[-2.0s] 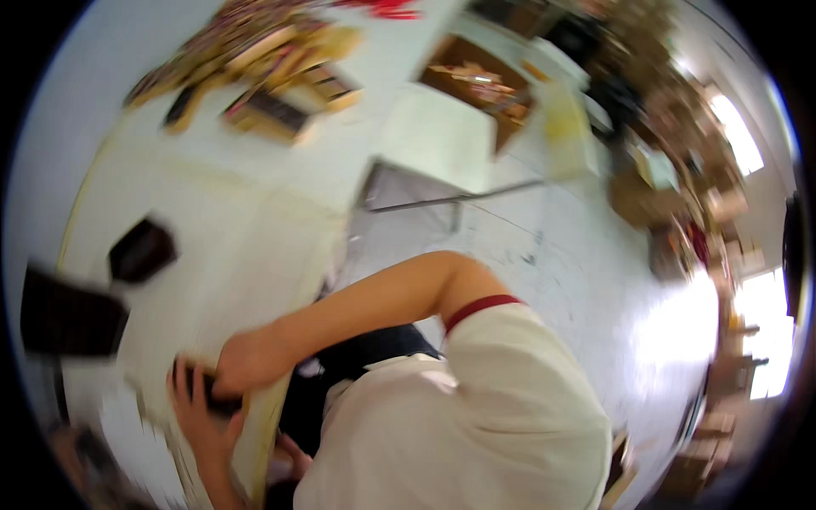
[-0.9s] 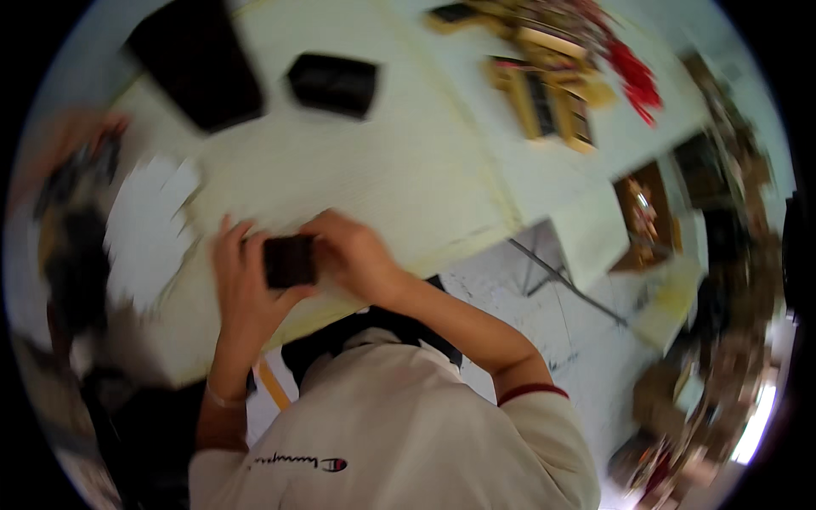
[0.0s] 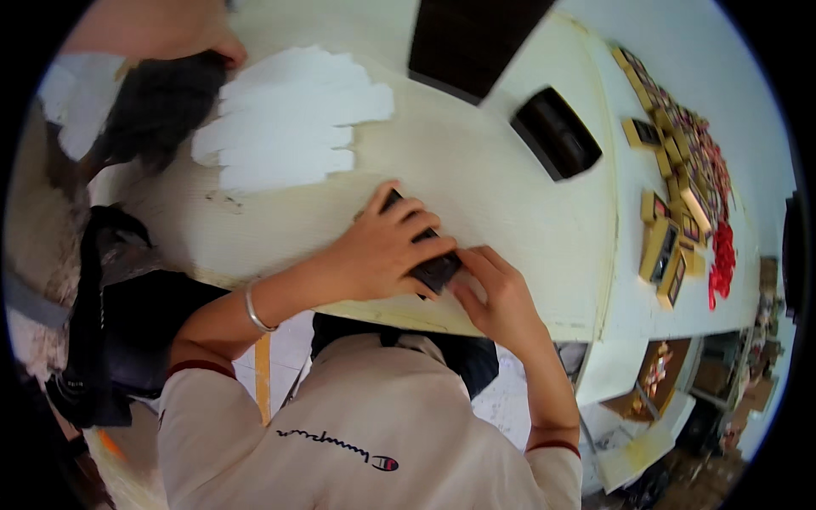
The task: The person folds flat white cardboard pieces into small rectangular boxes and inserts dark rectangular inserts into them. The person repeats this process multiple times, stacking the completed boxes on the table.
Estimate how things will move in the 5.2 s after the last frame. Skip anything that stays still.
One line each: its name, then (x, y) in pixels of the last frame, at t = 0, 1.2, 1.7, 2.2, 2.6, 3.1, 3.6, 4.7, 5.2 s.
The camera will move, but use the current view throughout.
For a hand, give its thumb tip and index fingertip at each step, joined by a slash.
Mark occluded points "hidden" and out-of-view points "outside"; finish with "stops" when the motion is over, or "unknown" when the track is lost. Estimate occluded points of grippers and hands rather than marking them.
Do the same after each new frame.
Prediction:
gold box with dark insert: (420, 242) (421, 240) (417, 239) (420, 236) (417, 226) (410, 228) (450, 243) (704, 185) (704, 185)
left hand: (428, 297)/(447, 245) (426, 257)/(458, 233) (430, 253)/(454, 228) (428, 252)/(451, 227) (417, 252)/(455, 218) (506, 279)/(536, 232) (561, 324)/(574, 313) (616, 506)/(622, 478) unknown
right hand: (454, 286)/(459, 255) (465, 266)/(468, 213) (471, 261)/(463, 224) (462, 262)/(457, 220) (454, 244)/(449, 196) (536, 297)/(546, 259) (587, 342)/(598, 319) (718, 257)/(729, 246) (550, 266)/(564, 245)

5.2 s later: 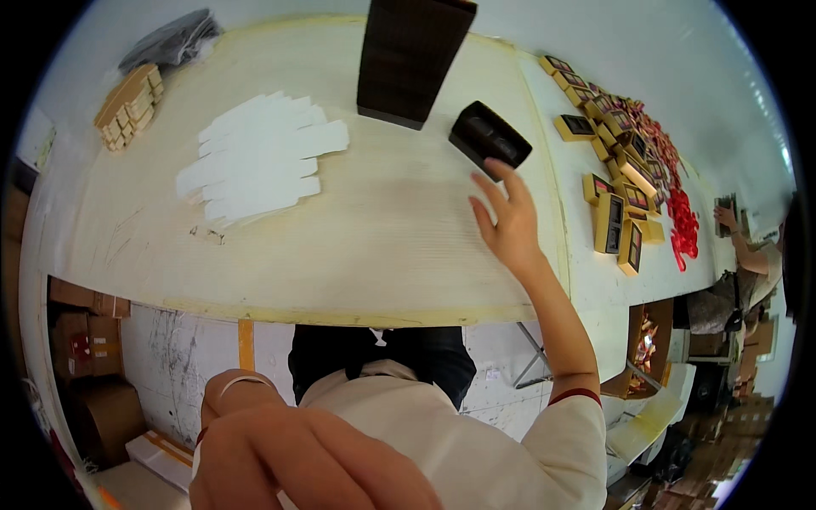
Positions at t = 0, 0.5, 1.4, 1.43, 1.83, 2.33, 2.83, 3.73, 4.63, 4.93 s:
white and gold cardboard box blank: (260, 156) (260, 156) (247, 156) (248, 148) (413, 243) (426, 275) (412, 252) (415, 244) (401, 286) (404, 283)
dark plastic insert tray: (492, 135) (478, 132) (474, 131) (479, 129) (537, 129) (514, 165) (487, 128) stops
left hand: outside (153, 414)/(207, 431) (268, 193)/(277, 174) (265, 182)/(275, 163) (417, 293)/(429, 281) (449, 324)/(460, 312) (448, 289)/(446, 283) (427, 263)/(429, 260) (415, 256)/(429, 243) (419, 258)/(428, 250)
right hand: (476, 201)/(479, 179) (483, 149)/(489, 136) (521, 144)/(523, 144) (526, 146)/(528, 144) (572, 181)/(578, 177) (544, 208)/(551, 205) (491, 282)/(497, 255) (450, 273)/(456, 270) (437, 307)/(435, 297) (421, 313)/(420, 295)

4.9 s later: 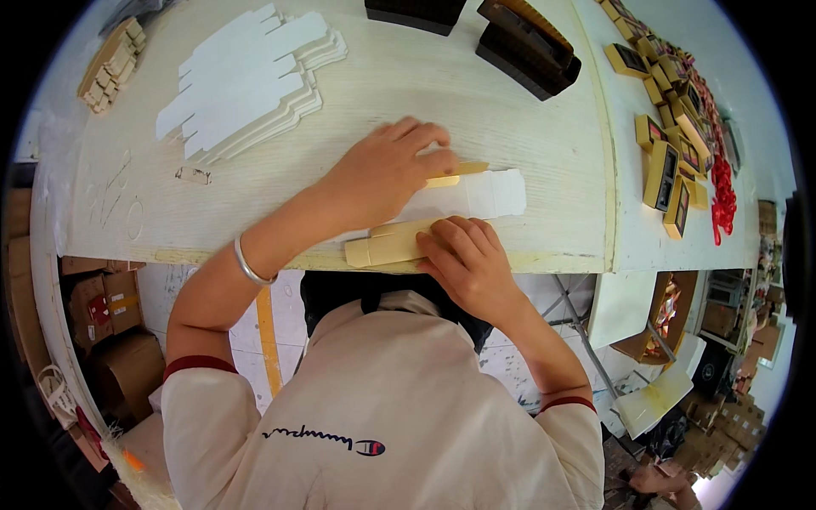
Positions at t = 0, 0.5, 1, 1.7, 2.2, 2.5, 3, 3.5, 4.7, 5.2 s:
white and gold cardboard box blank: (421, 210) (421, 218) (435, 207) (441, 195) (446, 199) (458, 184) (473, 179) (488, 185) (458, 209) (448, 203)
left hand: (426, 185)/(439, 174) (385, 252)/(389, 238) (391, 199)/(436, 165) (423, 255)/(433, 232) (440, 256)/(443, 243) (441, 251)/(456, 214) (449, 240)/(462, 220) (442, 244)/(452, 240) (432, 261)/(435, 242) (435, 253)/(438, 254)
right hand: (426, 264)/(425, 239) (446, 263)/(435, 244) (472, 239)/(465, 228) (455, 246)/(455, 228) (473, 274)/(464, 254) (461, 252)/(471, 237) (469, 251)/(471, 222) (480, 259)/(479, 252) (481, 252)/(480, 244) (476, 284)/(458, 254)

